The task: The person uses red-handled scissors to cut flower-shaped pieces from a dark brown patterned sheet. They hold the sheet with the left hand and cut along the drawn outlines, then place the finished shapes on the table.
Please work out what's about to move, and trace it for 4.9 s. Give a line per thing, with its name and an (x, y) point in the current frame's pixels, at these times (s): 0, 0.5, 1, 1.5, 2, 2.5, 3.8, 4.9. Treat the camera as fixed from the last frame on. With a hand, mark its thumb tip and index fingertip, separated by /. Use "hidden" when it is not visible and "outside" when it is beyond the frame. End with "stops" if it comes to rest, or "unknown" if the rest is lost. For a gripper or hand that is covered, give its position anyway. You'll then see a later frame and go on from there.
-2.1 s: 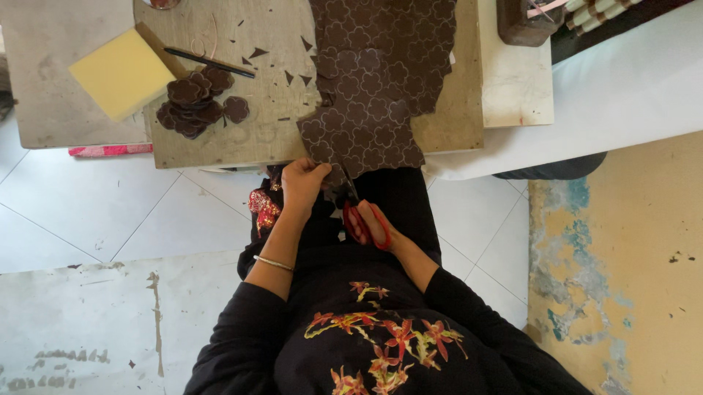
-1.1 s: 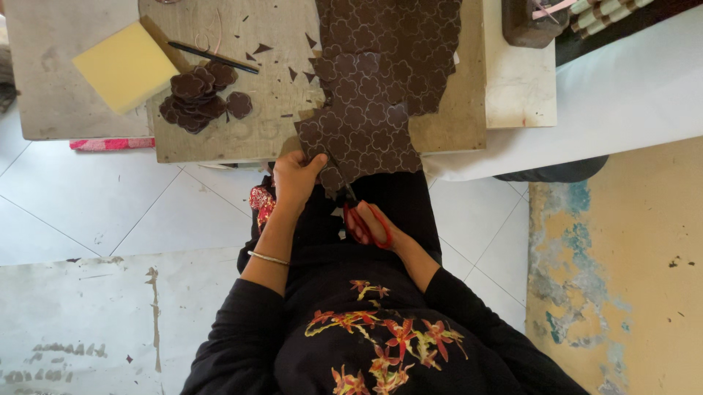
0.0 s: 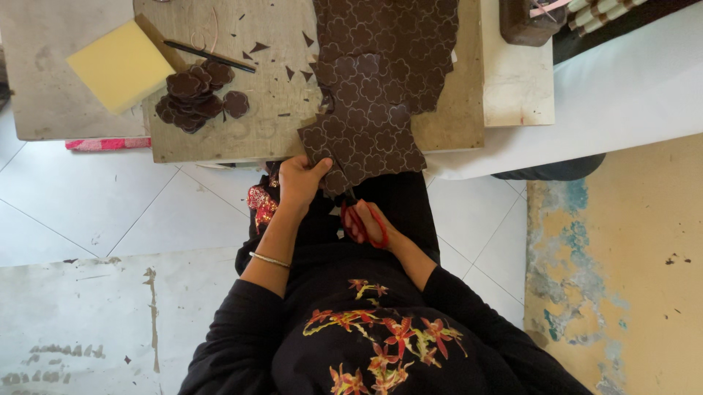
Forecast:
left hand: (335, 154)/(332, 160) (334, 137)/(323, 152) (334, 138)/(319, 153) (334, 144)/(325, 150) (332, 148)/(326, 146) (331, 146)/(324, 149) (328, 151)/(317, 156) (329, 166)/(325, 161)

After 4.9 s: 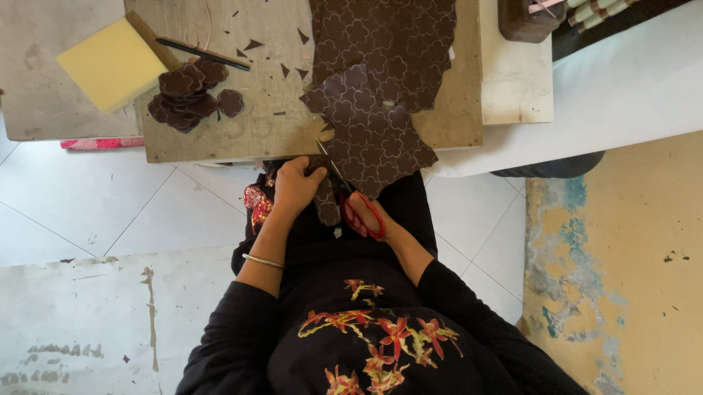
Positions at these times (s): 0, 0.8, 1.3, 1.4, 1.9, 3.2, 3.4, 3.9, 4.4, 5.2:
red-handled scissors: (349, 192) (390, 215) (398, 234) (398, 235) (398, 235) (401, 233) (401, 234) (417, 229) (425, 220) (422, 214)
small brown patterned cutout piece: (325, 195) (345, 190) (351, 204) (351, 205) (352, 210) (350, 210) (349, 212) (345, 216) (346, 208) (351, 190)
left hand: (327, 165)/(322, 160) (353, 196)/(351, 202) (356, 211)/(352, 213) (358, 212)/(355, 216) (366, 217)/(360, 237) (362, 223)/(358, 236) (361, 225)/(355, 238) (356, 235)/(354, 233) (356, 229)/(357, 226) (358, 208)/(355, 204)
right hand: (349, 187)/(348, 215) (410, 258)/(369, 224) (420, 281)/(370, 232) (419, 283)/(369, 234) (425, 283)/(372, 243) (427, 275)/(402, 256) (429, 275)/(407, 257) (444, 278)/(433, 251) (446, 265)/(444, 239) (473, 246)/(418, 246)

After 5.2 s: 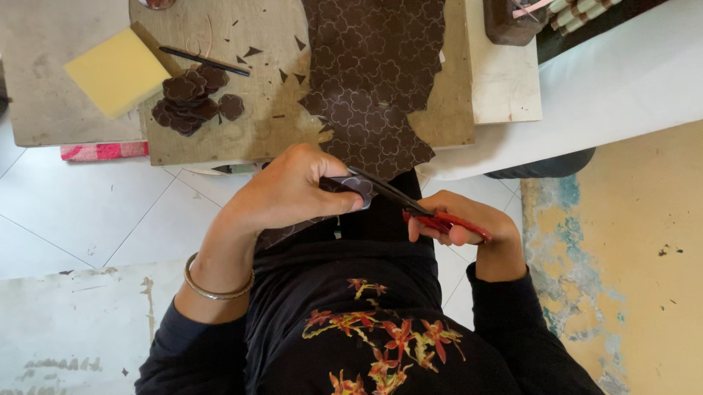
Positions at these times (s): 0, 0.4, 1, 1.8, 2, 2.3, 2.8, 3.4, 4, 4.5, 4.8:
red-handled scissors: (420, 210) (418, 210) (420, 210) (420, 213) (420, 213) (411, 209) (406, 212) (405, 218) (403, 216) (419, 176) (408, 189)
small brown patterned cutout piece: (349, 189) (348, 187) (348, 189) (347, 189) (347, 188) (345, 181) (344, 174) (350, 181) (346, 183) (334, 175) (352, 161)
left hand: (357, 205)/(354, 202) (354, 204)/(355, 199) (351, 207)/(353, 201) (351, 208)/(358, 201) (349, 208)/(356, 202) (347, 201)/(348, 195) (348, 191)/(348, 185) (357, 199)/(352, 195) (356, 203)/(360, 195) (343, 144)/(353, 132) (351, 168)/(334, 114)
right hand: (469, 237)/(417, 243) (467, 238)/(421, 241) (474, 235)/(415, 218) (472, 240)/(413, 234) (470, 238)/(422, 244) (456, 237)/(423, 239) (462, 235)/(416, 250) (463, 247)/(398, 251) (460, 241)/(414, 248) (431, 210)/(396, 192) (416, 220)/(389, 200)

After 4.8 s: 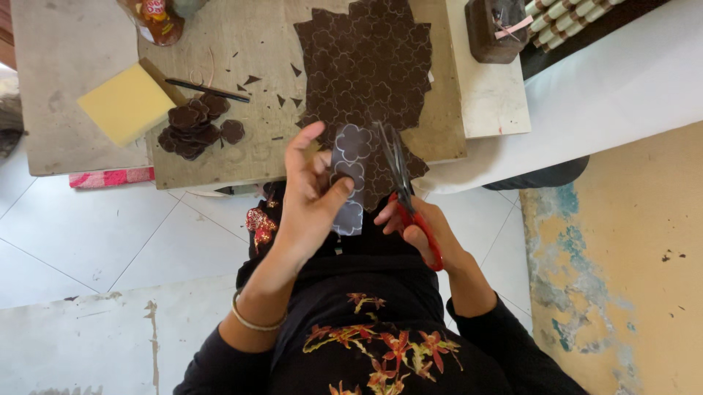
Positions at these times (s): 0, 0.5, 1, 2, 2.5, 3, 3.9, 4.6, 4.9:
red-handled scissors: (405, 203) (419, 204) (404, 170) (365, 198) (364, 189) (364, 184) stops
small brown patterned cutout piece: (349, 178) (347, 185) (313, 159) (321, 163) (324, 151) (318, 149) (315, 155) (319, 151) (322, 151)
left hand: (348, 185)/(330, 135) (360, 202)/(306, 145) (327, 162)/(324, 156) (339, 163)/(334, 158) (338, 151)/(331, 147) (337, 143)/(331, 139) (338, 144)/(330, 141) (346, 144)/(339, 138) (349, 147)/(343, 141)
right hand: (413, 233)/(387, 214) (389, 227)/(389, 217) (391, 188)/(381, 183) (378, 220)/(359, 223) (378, 194)/(367, 217) (375, 185)/(375, 215) (362, 178)/(373, 212) (378, 181)/(371, 217) (384, 178)/(381, 216)

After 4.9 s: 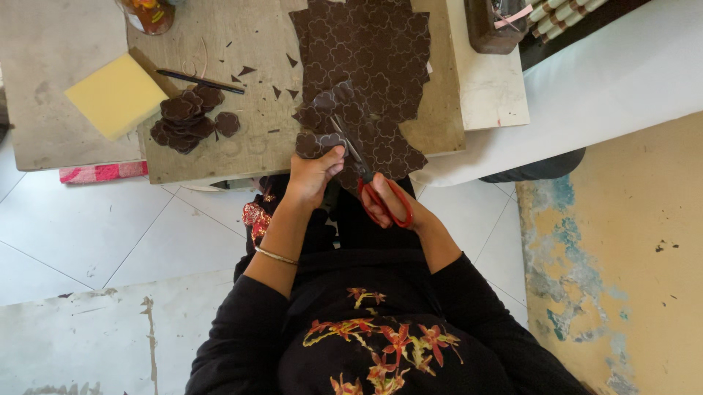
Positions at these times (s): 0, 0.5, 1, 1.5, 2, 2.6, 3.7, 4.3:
red-handled scissors: (366, 176) (364, 172) (399, 159) (399, 172) (373, 204) (376, 199) (377, 198) (383, 193)
small brown patterned cutout piece: (319, 144) (317, 142) (345, 157) (342, 142) (345, 149) (345, 151) (346, 155) (333, 169)
left hand: (347, 139)/(340, 133) (344, 136)/(338, 125) (343, 159)/(356, 159) (339, 162)/(340, 154) (348, 166)/(344, 153) (353, 173)/(344, 159) (354, 176)/(343, 160) (349, 176)/(340, 161)
right hand: (382, 171)/(379, 209) (378, 167)/(372, 206) (372, 168)/(376, 174) (401, 188)/(372, 175) (382, 236)/(349, 209) (394, 239)/(365, 216) (400, 237)/(385, 225) (405, 231)/(400, 218)

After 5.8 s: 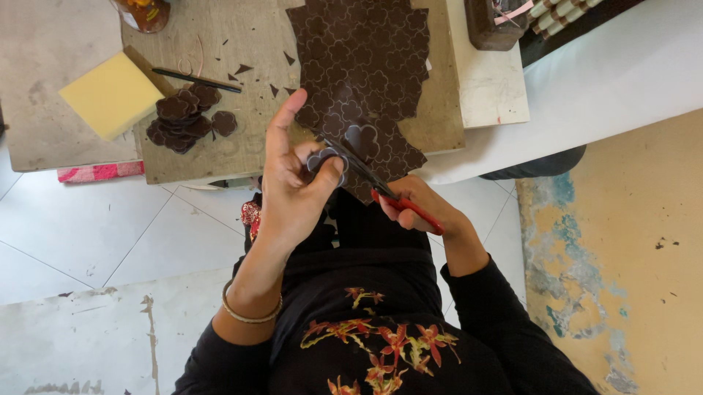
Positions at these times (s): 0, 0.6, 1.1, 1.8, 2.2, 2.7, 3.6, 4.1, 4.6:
red-handled scissors: (383, 191) (375, 174) (369, 169) (369, 180) (375, 190) (381, 198) (387, 171) (410, 178) (389, 201)
small brown patterned cutout piece: (326, 165) (320, 133) (320, 130) (322, 130) (326, 140) (328, 154) (325, 141) (368, 182) (348, 179)
left hand: (333, 162)/(295, 94) (331, 139)/(311, 75) (336, 128)/(319, 73) (338, 131)/(327, 85) (338, 145)/(324, 85) (338, 156)/(314, 77) (330, 131)/(327, 118) (371, 185)/(370, 166) (359, 181)/(354, 167)
right hand: (413, 222)/(402, 214) (383, 181)/(393, 205) (381, 162)/(388, 197) (393, 174)/(370, 212) (398, 204)/(370, 222) (401, 222)/(385, 230) (379, 180)/(368, 188) (381, 197)/(386, 195) (398, 248)/(373, 216)

